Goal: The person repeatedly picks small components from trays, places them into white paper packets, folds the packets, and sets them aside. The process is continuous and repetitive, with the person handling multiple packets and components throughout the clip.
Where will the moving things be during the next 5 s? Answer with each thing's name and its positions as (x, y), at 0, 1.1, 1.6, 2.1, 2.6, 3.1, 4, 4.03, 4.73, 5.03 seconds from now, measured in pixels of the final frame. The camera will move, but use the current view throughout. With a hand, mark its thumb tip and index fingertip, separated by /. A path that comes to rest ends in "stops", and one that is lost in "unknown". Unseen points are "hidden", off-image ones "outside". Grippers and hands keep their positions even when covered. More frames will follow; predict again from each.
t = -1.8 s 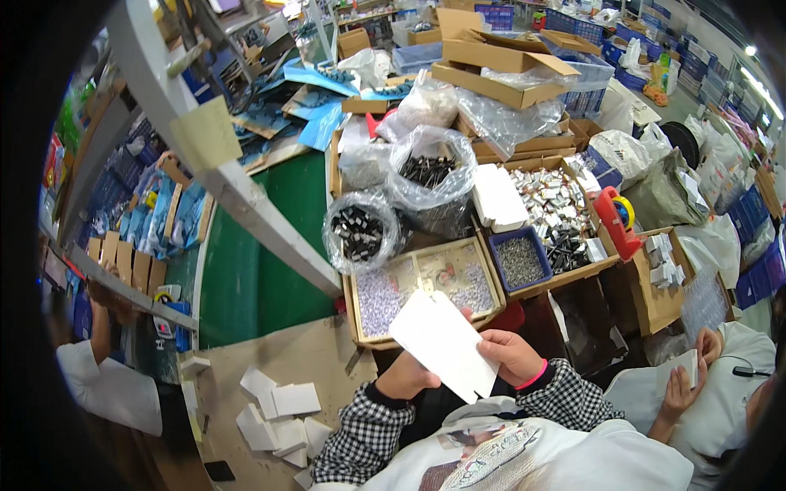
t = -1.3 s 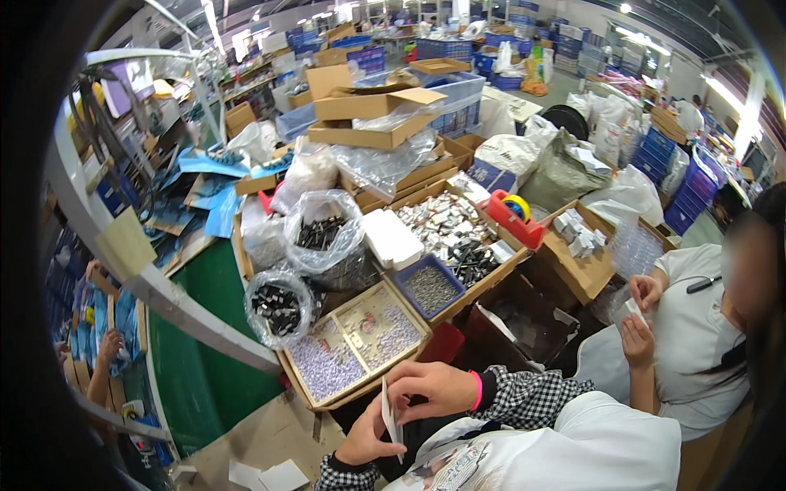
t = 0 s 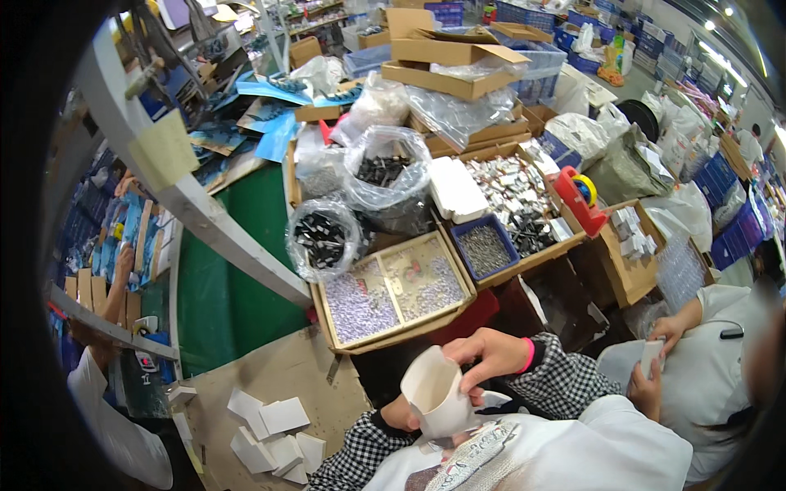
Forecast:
white paper packet box: (436, 393) (439, 374) (436, 379) (439, 381) (443, 385) (446, 379) (455, 391) (456, 391) (445, 358) (446, 360)
left hand: (416, 422)/(467, 371) (427, 384)/(419, 360) (422, 391)/(411, 371) (420, 376)/(414, 368) (421, 379)/(413, 356) (419, 369)/(414, 349) (435, 381)/(437, 370) (437, 381)/(437, 370) (459, 373)/(423, 331) (459, 376)/(425, 337)
right hand: (461, 387)/(441, 374) (458, 370)/(446, 346) (455, 374)/(447, 354) (449, 361)/(447, 346) (453, 368)/(444, 349) (453, 357)/(441, 340) (465, 366)/(454, 361) (466, 367)/(456, 361) (447, 341)/(441, 328) (450, 343)/(443, 330)

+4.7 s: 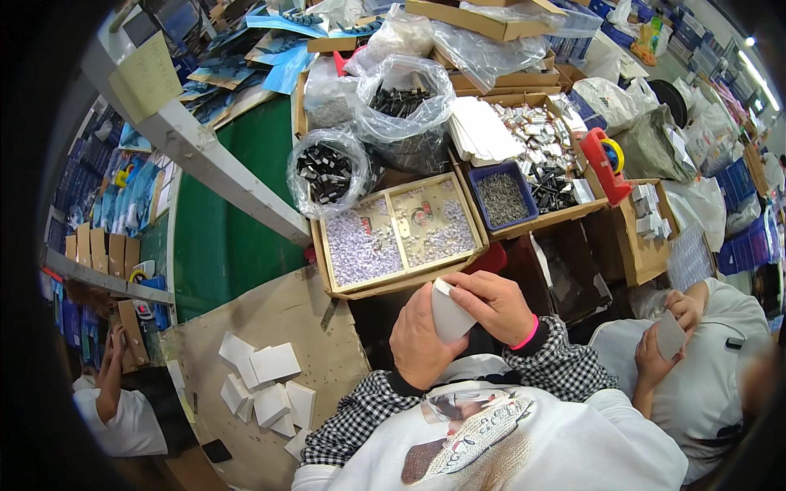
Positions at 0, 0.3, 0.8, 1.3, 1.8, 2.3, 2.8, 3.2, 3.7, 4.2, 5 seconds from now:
white paper packet box: (451, 314) (451, 318) (445, 316) (447, 314) (450, 314) (460, 318) (459, 323) (462, 322) (462, 320) (444, 313) (459, 350)
left hand: (463, 332)/(429, 282) (462, 335)/(431, 289) (458, 329)/(425, 288) (464, 323)/(430, 286) (472, 330)/(425, 282) (469, 335)/(439, 284) (468, 342)/(441, 291) (466, 342)/(441, 291) (464, 338)/(440, 290) (462, 323)/(422, 284) (442, 333)/(442, 318)
right hand: (455, 296)/(450, 280) (459, 299)/(452, 284) (456, 310)/(447, 282) (456, 306)/(453, 283) (458, 318)/(462, 286) (485, 304)/(469, 294) (482, 314)/(469, 300) (487, 309)/(474, 297) (478, 309)/(476, 295) (459, 319)/(461, 295) (467, 325)/(460, 315)

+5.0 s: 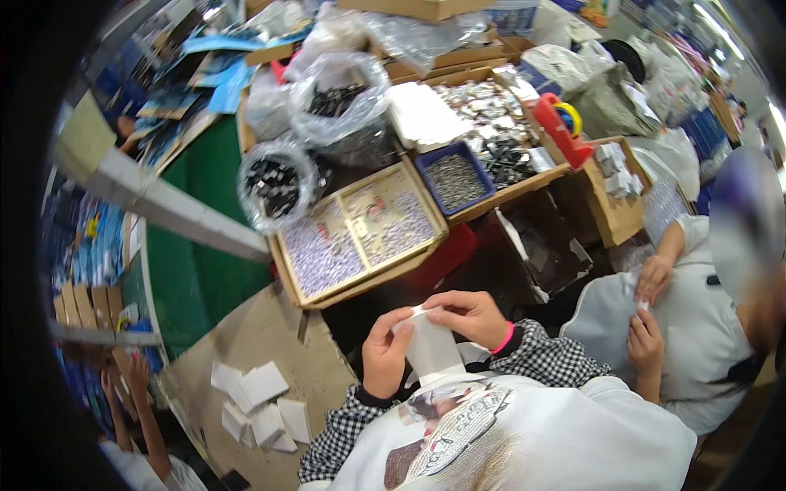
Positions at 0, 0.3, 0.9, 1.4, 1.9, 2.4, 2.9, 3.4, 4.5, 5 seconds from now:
white paper packet box: (431, 345) (433, 339) (431, 309) (440, 299) (441, 297) (434, 305) (415, 310) (381, 319) (397, 326) (403, 318)
left hand: (411, 329)/(409, 315) (412, 324)/(410, 312) (409, 292)/(409, 282) (419, 278)/(418, 269) (421, 277)/(421, 268) (414, 286)/(413, 277) (399, 297)/(392, 285) (389, 333)/(373, 313) (392, 344)/(382, 320) (389, 333)/(368, 292)
right hand: (434, 318)/(426, 308) (470, 268)/(459, 268) (591, 139)/(589, 143) (588, 142)/(586, 147) (598, 153)/(591, 151) (590, 167)/(587, 166) (459, 258)/(451, 246) (394, 309)/(397, 300) (402, 338)/(423, 319) (401, 319)/(399, 299)

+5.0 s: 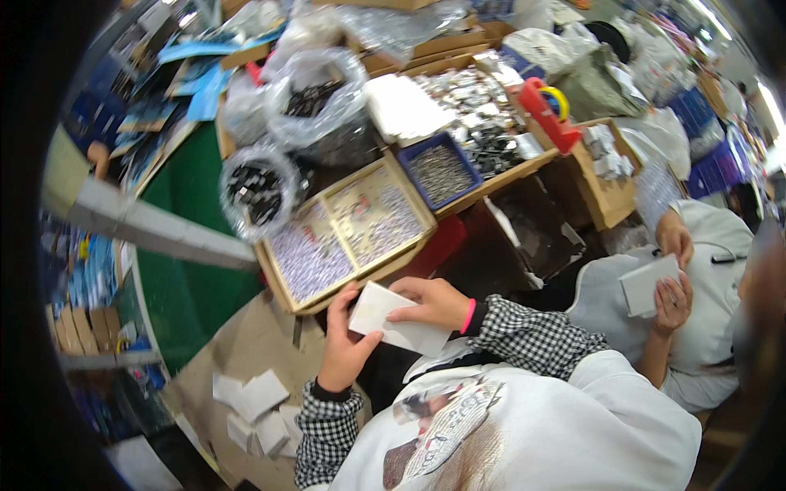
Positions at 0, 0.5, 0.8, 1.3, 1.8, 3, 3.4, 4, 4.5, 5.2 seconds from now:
white paper packet box: (395, 319) (413, 310) (416, 317) (419, 307) (422, 301) (411, 308) (407, 312) (403, 313) (400, 322) (398, 322)
small white folded leaflet: (528, 146) (528, 146) (521, 146) (522, 154) (526, 148) hidden hidden hidden (492, 113) (466, 122)
small black screwdriver: hidden hidden hidden hidden hidden hidden hidden hidden (491, 102) (453, 114)
left hand: (383, 336)/(358, 296) (426, 346)/(396, 290) (412, 342)/(420, 323) (417, 330)/(422, 317) (417, 324)/(424, 310) (406, 333)/(413, 311) (402, 335)/(408, 313) (399, 337)/(405, 313) (397, 341)/(402, 320) (399, 339)/(404, 323)
right hand: (393, 321)/(390, 299) (470, 208)/(460, 212) (528, 146)/(525, 142) (526, 147)/(517, 142) (528, 141)/(529, 136) (517, 150)/(517, 150) (517, 158)/(511, 153) (516, 161)/(516, 154) (497, 99)/(493, 100) (456, 112)/(457, 108)

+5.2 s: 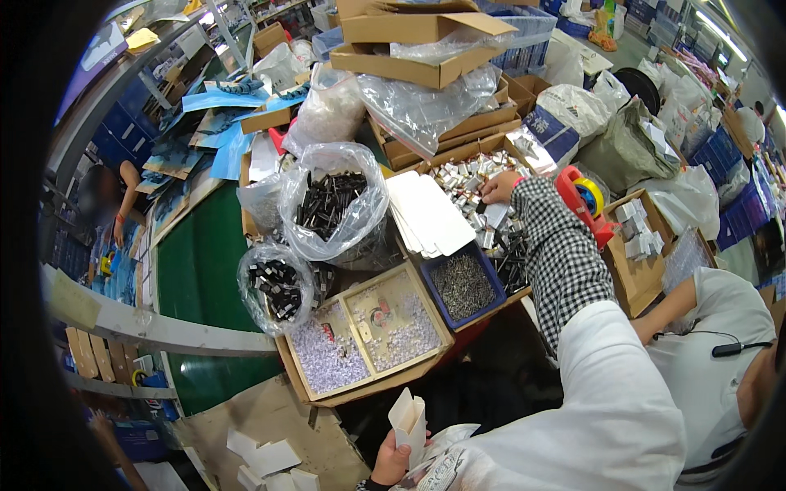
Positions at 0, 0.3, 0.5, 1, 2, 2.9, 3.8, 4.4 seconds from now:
white paper packet box: (409, 426) (398, 423) (395, 428) (400, 429) (370, 424) (400, 457) (408, 467) (404, 444)
small white folded leaflet: (495, 215) (504, 200) (511, 216) (499, 253) (421, 431) (406, 484) hidden hidden
small black screwdriver: (481, 204) (496, 185) (500, 203) (479, 241) (369, 407) hidden hidden hidden
left hand: (407, 446)/(415, 422) (389, 444)/(409, 414) (385, 448)/(406, 416) (393, 443)/(410, 424) (339, 452)/(391, 406) (419, 474)/(414, 448) (425, 475)/(421, 453) (414, 461)/(407, 430)
right hand: (485, 203)/(486, 196) (503, 187)/(508, 182) (511, 200)/(514, 194) (494, 198)/(495, 190) (378, 397)/(377, 386) (384, 467)/(374, 461) (378, 474)/(360, 465) (474, 330)/(469, 330)

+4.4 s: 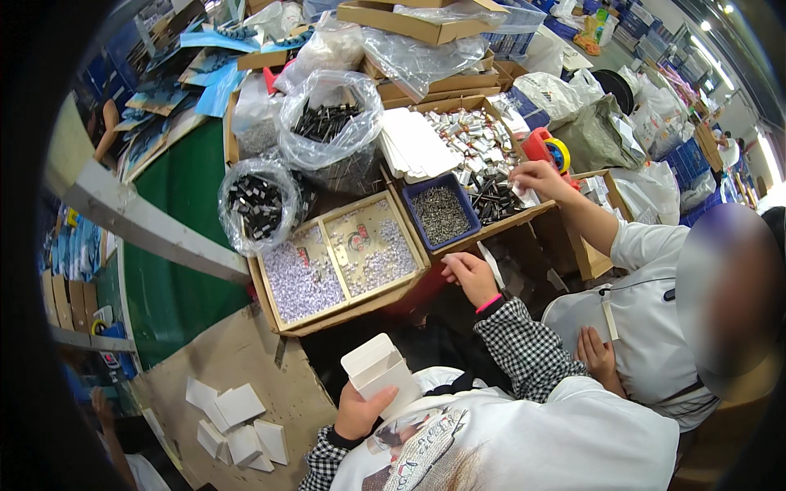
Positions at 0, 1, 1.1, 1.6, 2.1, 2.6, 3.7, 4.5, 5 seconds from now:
white paper packet box: (382, 373) (386, 372) (385, 371) (374, 381) (348, 380) (337, 383) (336, 380) (338, 363) (353, 369)
small thin dark component: hidden (450, 285) (435, 312) hidden hidden hidden hidden hidden hidden
left hand: (394, 391)/(384, 358) (393, 377)/(378, 345) (393, 377)/(377, 345) (388, 385)/(366, 355) (374, 389)/(350, 360) (354, 396)/(338, 377) (352, 391)/(337, 373) (355, 377)/(333, 357) (372, 379)/(350, 348)
right hand: (450, 257)/(445, 259) (477, 252)/(481, 233) (463, 286)/(465, 269) (380, 390)/(365, 383) (358, 395)/(350, 386) (324, 270)/(323, 265) (362, 239)/(360, 241) (347, 289)/(343, 285) (356, 382)/(357, 365)

